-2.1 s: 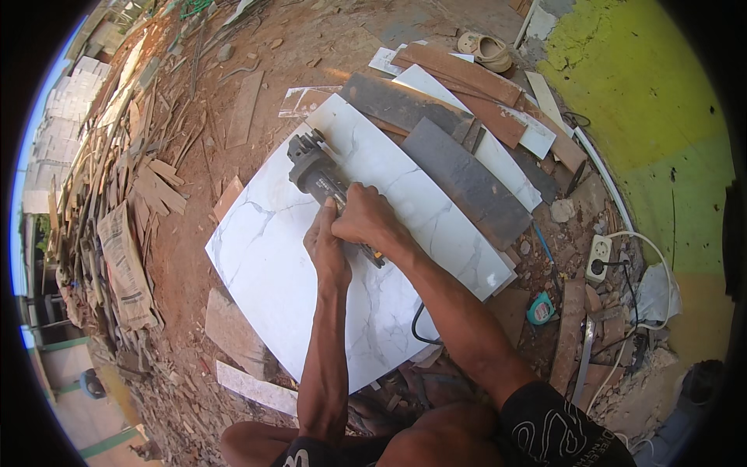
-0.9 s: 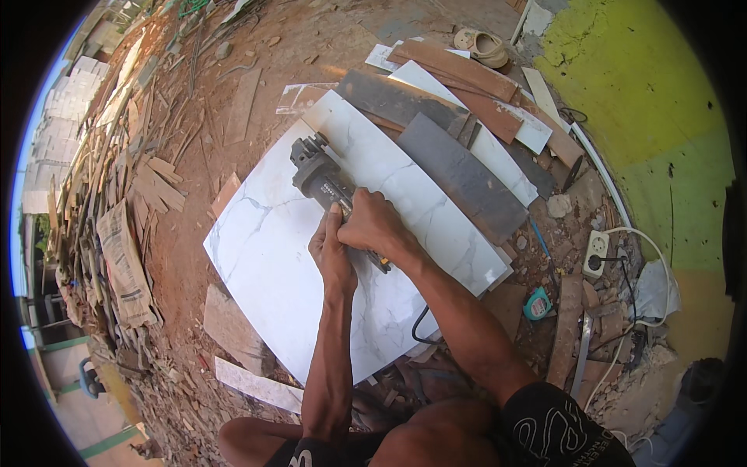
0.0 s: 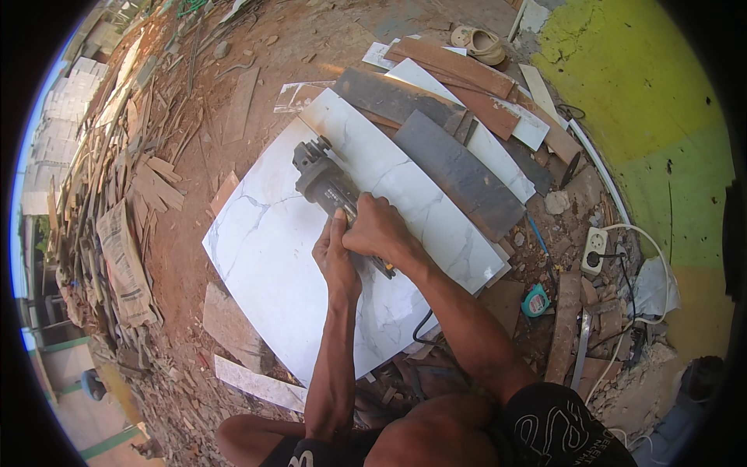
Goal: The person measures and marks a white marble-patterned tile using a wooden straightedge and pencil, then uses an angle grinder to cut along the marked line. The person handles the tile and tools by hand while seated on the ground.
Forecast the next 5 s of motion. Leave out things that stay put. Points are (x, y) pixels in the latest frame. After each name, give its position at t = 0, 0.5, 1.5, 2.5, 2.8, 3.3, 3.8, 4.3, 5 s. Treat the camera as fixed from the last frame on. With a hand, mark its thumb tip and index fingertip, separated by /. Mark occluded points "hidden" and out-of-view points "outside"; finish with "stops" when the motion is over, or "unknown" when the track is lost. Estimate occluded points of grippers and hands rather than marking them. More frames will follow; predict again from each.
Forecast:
grey angle grinder: (333, 194) (336, 198) (327, 186) (314, 170) (318, 173) (321, 177) (325, 181) (330, 187) (339, 198)
left hand: (338, 213)/(351, 206) (344, 219)/(356, 211) (330, 207)/(347, 204) (314, 187)/(331, 187) (318, 191)/(336, 190) (323, 196)/(338, 194) (327, 201)/(344, 200) (333, 208)/(348, 203) (343, 218)/(355, 211)
right hand: (349, 229)/(366, 216) (353, 233)/(370, 220) (344, 221)/(358, 210) (329, 204)/(342, 196) (331, 208)/(346, 198) (334, 213)/(351, 201) (337, 217)/(355, 205) (343, 223)/(362, 211) (349, 234)/(370, 220)

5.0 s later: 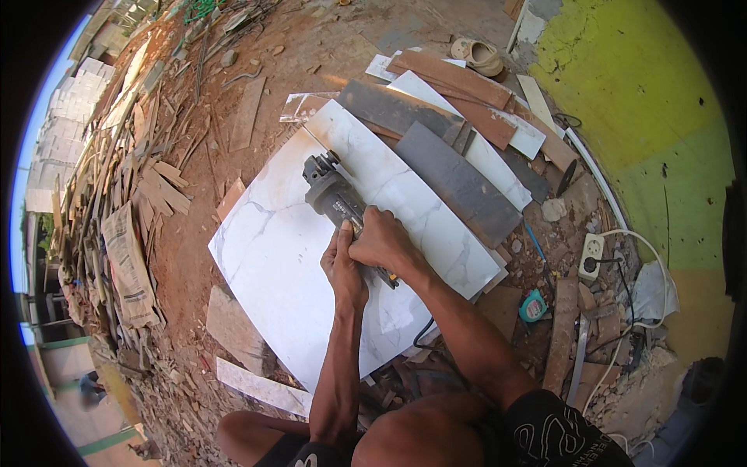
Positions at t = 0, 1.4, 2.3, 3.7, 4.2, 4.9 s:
grey angle grinder: (342, 205) (351, 216) (358, 224) (366, 235) (344, 205) (340, 201)
left hand: (345, 225)/(357, 218) (354, 237)/(367, 230) (361, 246)/(374, 238) (370, 257)/(382, 247) (347, 226)/(360, 220) (342, 221)/(357, 217)
right hand: (352, 240)/(372, 227) (362, 250)/(382, 237) (373, 260)/(387, 246) (377, 272)/(397, 254) (356, 239)/(374, 227) (351, 235)/(370, 223)

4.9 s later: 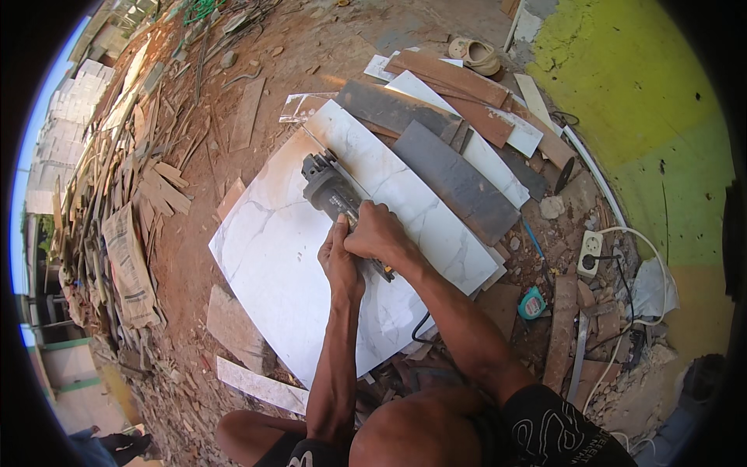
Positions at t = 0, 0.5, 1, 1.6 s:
grey angle grinder: (337, 201) (344, 211) (351, 216) (356, 224)
left hand: (339, 220)/(354, 216) (346, 230)/(361, 225) (353, 235)/(366, 230) (361, 246)/(372, 237)
right hand: (348, 234)/(367, 222) (354, 245)/(374, 231) (362, 250)/(380, 236) (369, 259)/(387, 245)

